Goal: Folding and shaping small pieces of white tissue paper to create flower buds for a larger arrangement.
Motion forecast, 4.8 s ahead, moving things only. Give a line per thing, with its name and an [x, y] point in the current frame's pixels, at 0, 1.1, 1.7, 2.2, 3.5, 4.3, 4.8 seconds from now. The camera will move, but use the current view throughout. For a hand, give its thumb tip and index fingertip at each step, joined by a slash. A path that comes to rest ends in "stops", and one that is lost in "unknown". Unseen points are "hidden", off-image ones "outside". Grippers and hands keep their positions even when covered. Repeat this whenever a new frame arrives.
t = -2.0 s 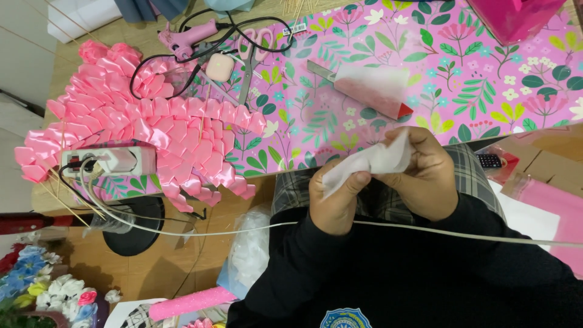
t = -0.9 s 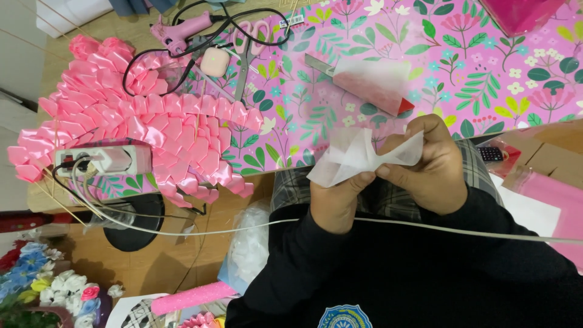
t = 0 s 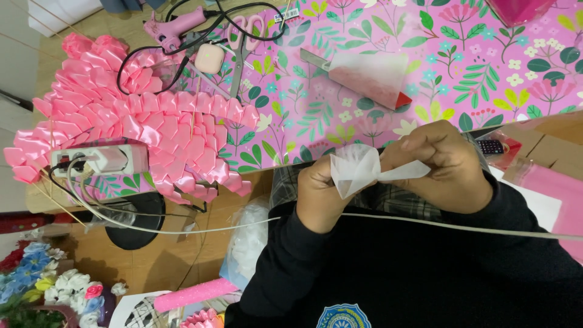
white tissue paper piece: [366, 169] [368, 183] [335, 161] [362, 182] [352, 158] [380, 174] [337, 156]
left hand: [376, 180]/[362, 173] [387, 200]/[374, 195] [367, 164]/[354, 157] [382, 184]/[372, 171] [379, 169]/[367, 153] [391, 193]/[379, 181] [354, 175]/[345, 162]
right hand: [387, 182]/[403, 148] [383, 190]/[399, 125] [363, 164]/[366, 166] [372, 171]/[377, 173] [374, 165]/[374, 166] [385, 191]/[381, 188] [466, 104]/[461, 83]

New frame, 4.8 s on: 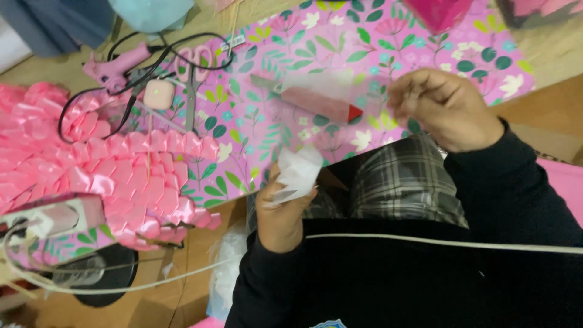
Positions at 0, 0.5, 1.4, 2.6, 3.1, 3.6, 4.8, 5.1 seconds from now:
white tissue paper piece: [296, 173] [272, 177] [274, 174] [277, 173] [271, 171] [294, 161] [300, 168] [301, 170]
left hand: [315, 188]/[304, 178] [292, 192]/[283, 182] [295, 191]/[288, 180] [299, 188]/[296, 177] [293, 183]/[289, 171] [314, 181]/[311, 166] [319, 183]/[317, 170] [321, 187]/[319, 172]
right hand: [401, 109]/[394, 91] outside outside outside outside/[471, 3] [336, 192]/[328, 197] [338, 196]/[311, 162] [335, 193]/[308, 163]

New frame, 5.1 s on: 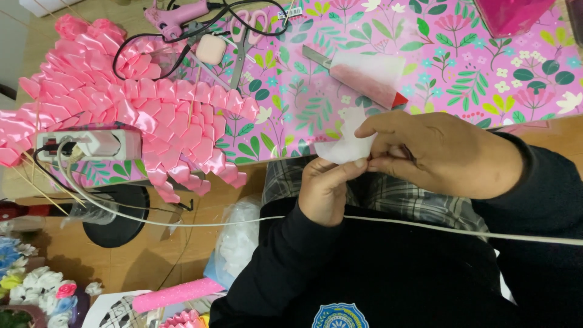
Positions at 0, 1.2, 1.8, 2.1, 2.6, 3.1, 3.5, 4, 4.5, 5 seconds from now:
white tissue paper piece: [348, 141] [381, 190] [394, 174] [410, 184] [393, 171] [382, 162] [391, 151] [399, 150] [400, 172] [377, 206]
left hand: [362, 162]/[363, 148] [372, 200]/[355, 164] [386, 182]/[380, 176] [395, 192]/[385, 192] [394, 187]/[386, 184] [385, 180]/[385, 162] [388, 176]/[376, 161] [384, 177]/[387, 170] [401, 203]/[387, 204] [372, 216]/[389, 195]
right hand: [378, 169]/[361, 132] [387, 196]/[375, 184] [401, 176]/[394, 161] [414, 197]/[405, 173] [413, 189]/[408, 166] [402, 174]/[400, 163] [394, 175]/[426, 110] [392, 167]/[436, 108] [381, 190]/[431, 110] [367, 206]/[372, 148]

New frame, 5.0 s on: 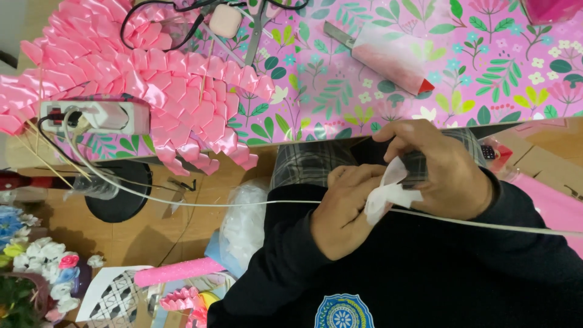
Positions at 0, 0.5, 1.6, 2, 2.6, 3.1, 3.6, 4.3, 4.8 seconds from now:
white tissue paper piece: [389, 191] [206, 207] hidden hidden hidden hidden hidden hidden hidden
white tissue paper piece: [390, 56] [390, 56] [390, 56] [390, 56] [390, 56] [383, 60] [375, 86] [368, 177] [375, 155]
left hand: [384, 202]/[402, 181] [218, 213]/[229, 204] [264, 233]/[252, 257] [230, 225]/[234, 251] [246, 213]/[246, 224] [231, 222]/[225, 256] [298, 170]/[345, 166] [320, 136]/[361, 113] [317, 140]/[368, 130]
right hand: [377, 192]/[389, 131] [375, 155]/[372, 102] unknown

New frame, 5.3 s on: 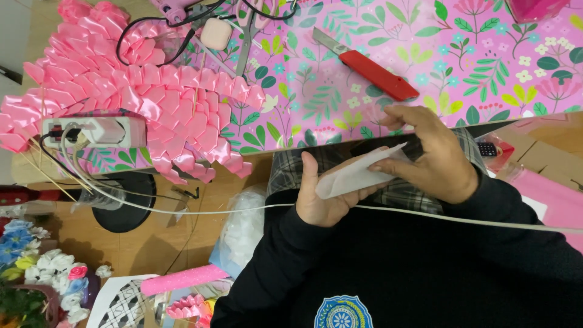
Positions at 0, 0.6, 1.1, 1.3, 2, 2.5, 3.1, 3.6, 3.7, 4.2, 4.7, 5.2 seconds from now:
white tissue paper piece: [359, 173] [352, 157] [273, 180] [277, 172] [316, 172] [334, 177] [302, 174] [310, 159] [318, 156] [341, 150] [348, 141] [346, 141]
left hand: [304, 153]/[381, 151] [351, 168]/[351, 161] [227, 209]/[237, 195] [242, 189]/[239, 179] [311, 169]/[299, 157] [321, 170]/[315, 166] [314, 161]/[312, 162] [329, 160]/[316, 145] [332, 160]/[322, 147] [331, 161]/[323, 156] [313, 159]/[314, 158] [322, 162]/[320, 157]
right hand: [374, 167]/[389, 111] [375, 160]/[378, 105] [322, 197]/[280, 116] [299, 205]/[276, 140] [336, 178]/[323, 163] [330, 165]/[332, 160] [328, 176]/[326, 166] [331, 164]/[328, 156] [332, 158]/[330, 155] [336, 156]/[332, 153] [338, 177]/[340, 156] [340, 154]/[337, 142]

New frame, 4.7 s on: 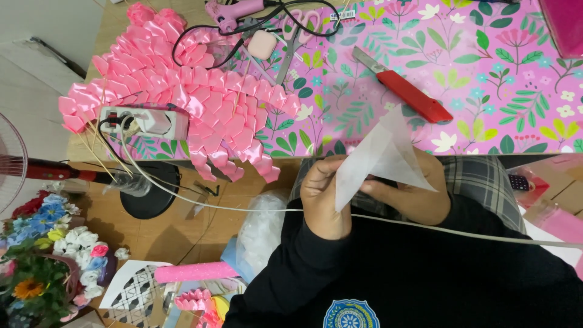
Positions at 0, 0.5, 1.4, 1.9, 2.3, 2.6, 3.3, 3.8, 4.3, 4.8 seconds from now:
white tissue paper piece: [383, 155] [380, 154] [377, 147] [351, 165] [352, 172] [362, 166] [364, 157] [379, 177] [385, 190] [386, 197]
left hand: [348, 167]/[349, 167] [356, 171]/[354, 167] [361, 164]/[357, 156] [355, 162]/[348, 148] [367, 166]/[357, 153] [368, 166]/[359, 152] [371, 173]/[364, 157] [380, 178]/[374, 177] [385, 187]/[379, 178] [385, 202]/[377, 197]
right hand: [369, 188]/[374, 168] [374, 166]/[372, 154] [377, 162]/[381, 152] [370, 180]/[369, 173] [367, 174]/[367, 172] [375, 170]/[372, 165] [372, 171]/[374, 169] [389, 179]/[384, 172] [400, 198]/[394, 185] [397, 207]/[392, 192]

